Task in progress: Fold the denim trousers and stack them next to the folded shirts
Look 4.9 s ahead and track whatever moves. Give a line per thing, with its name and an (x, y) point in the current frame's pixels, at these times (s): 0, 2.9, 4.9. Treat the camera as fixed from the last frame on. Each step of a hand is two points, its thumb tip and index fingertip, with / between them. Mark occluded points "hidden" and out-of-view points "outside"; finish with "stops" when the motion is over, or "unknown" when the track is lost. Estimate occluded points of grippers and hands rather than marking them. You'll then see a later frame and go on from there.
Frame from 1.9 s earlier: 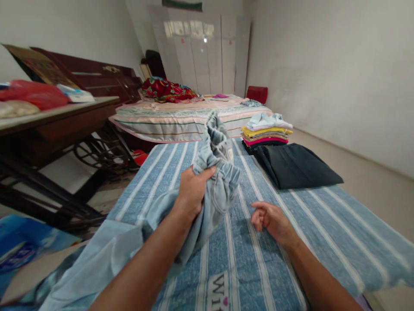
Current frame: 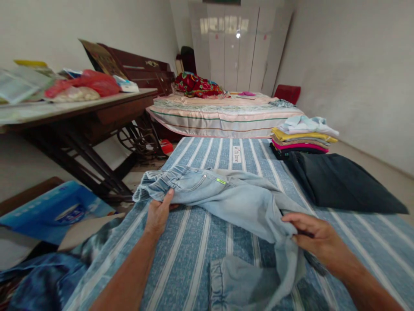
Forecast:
light blue denim trousers: (249, 209) (222, 225) (225, 187)
left hand: (173, 191)/(175, 195) (117, 201)/(117, 201) (161, 184)/(155, 183)
right hand: (289, 239)/(280, 223) (337, 292)/(311, 264) (339, 229)/(322, 214)

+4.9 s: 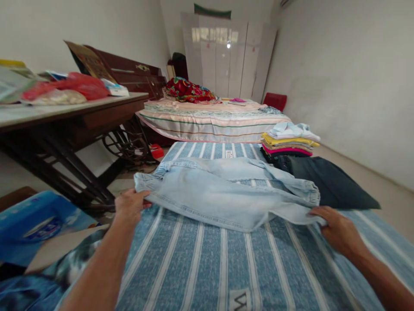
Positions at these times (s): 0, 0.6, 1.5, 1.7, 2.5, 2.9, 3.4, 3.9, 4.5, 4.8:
light blue denim trousers: (220, 192) (226, 221) (212, 220) (216, 220) (216, 209) (220, 202) (222, 195) stops
left hand: (155, 190)/(148, 190) (138, 228)/(132, 229) unknown
right hand: (326, 227)/(311, 214) (355, 244)/(340, 226) (383, 255)/(354, 235) (351, 242)/(327, 226) (300, 204)/(297, 204) (296, 197)/(294, 198) (364, 220)/(373, 228) (383, 215)/(391, 221) (364, 210)/(376, 226) (373, 207)/(382, 214)

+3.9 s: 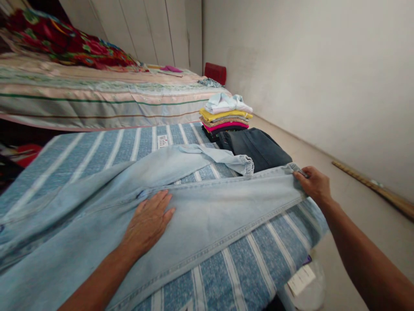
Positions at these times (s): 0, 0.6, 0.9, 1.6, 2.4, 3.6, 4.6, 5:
left hand: (171, 210)/(171, 198) (178, 220)/(177, 201) (188, 239)/(192, 216) (192, 240)/(194, 216) (236, 204)/(230, 188) (268, 205)/(258, 187) (269, 203)/(259, 186) (265, 190)/(268, 189)
right hand: (293, 173)/(297, 175) (283, 172)/(290, 180) (287, 168)/(292, 170) (256, 236)/(247, 231) (264, 225)/(260, 231) (293, 202)/(288, 205) (268, 193)/(269, 191) (268, 193)/(267, 190)

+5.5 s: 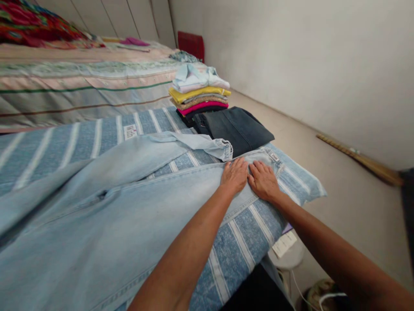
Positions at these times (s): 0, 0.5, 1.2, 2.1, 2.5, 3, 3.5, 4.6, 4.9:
right hand: (249, 175)/(249, 165) (247, 166)/(244, 163) (250, 171)/(249, 166) (252, 171)/(251, 170) (253, 171)/(255, 173) stops

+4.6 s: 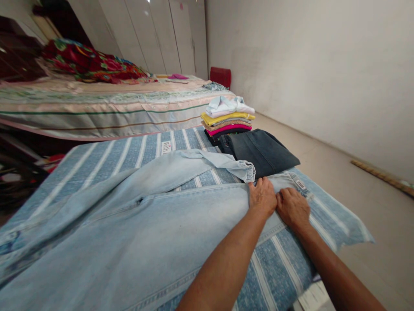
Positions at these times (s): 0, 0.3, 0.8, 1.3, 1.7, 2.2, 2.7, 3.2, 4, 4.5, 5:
left hand: (273, 189)/(270, 186) (275, 190)/(270, 185) (274, 189)/(270, 185) (275, 190)/(271, 186) (284, 192)/(284, 194) (285, 185)/(288, 184) (285, 185)/(289, 183) (284, 185)/(287, 183) (278, 192)/(279, 187) (236, 226)/(231, 208) (222, 233)/(217, 212)
right hand: (279, 194)/(281, 198) (279, 195)/(283, 198) (279, 195)/(285, 198) (279, 195)/(285, 198) (282, 193)/(285, 196) (284, 192)/(287, 194) (283, 193)/(287, 193) (282, 194)/(288, 194) (282, 196)/(287, 196) (284, 202)/(287, 204) unknown

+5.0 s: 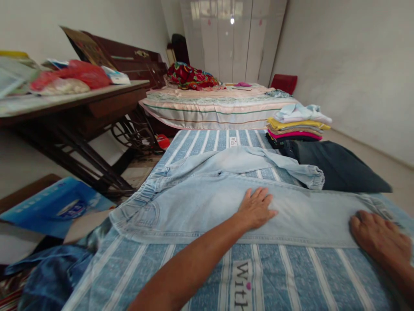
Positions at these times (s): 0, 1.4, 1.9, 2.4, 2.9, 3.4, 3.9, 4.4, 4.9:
left hand: (280, 212)/(274, 197) (270, 232)/(261, 205) (242, 223)/(236, 204) (224, 219)/(218, 199) (213, 232)/(206, 207) (184, 255)/(188, 224) (170, 179)/(168, 164) (170, 179)/(171, 170) (161, 173)/(161, 166)

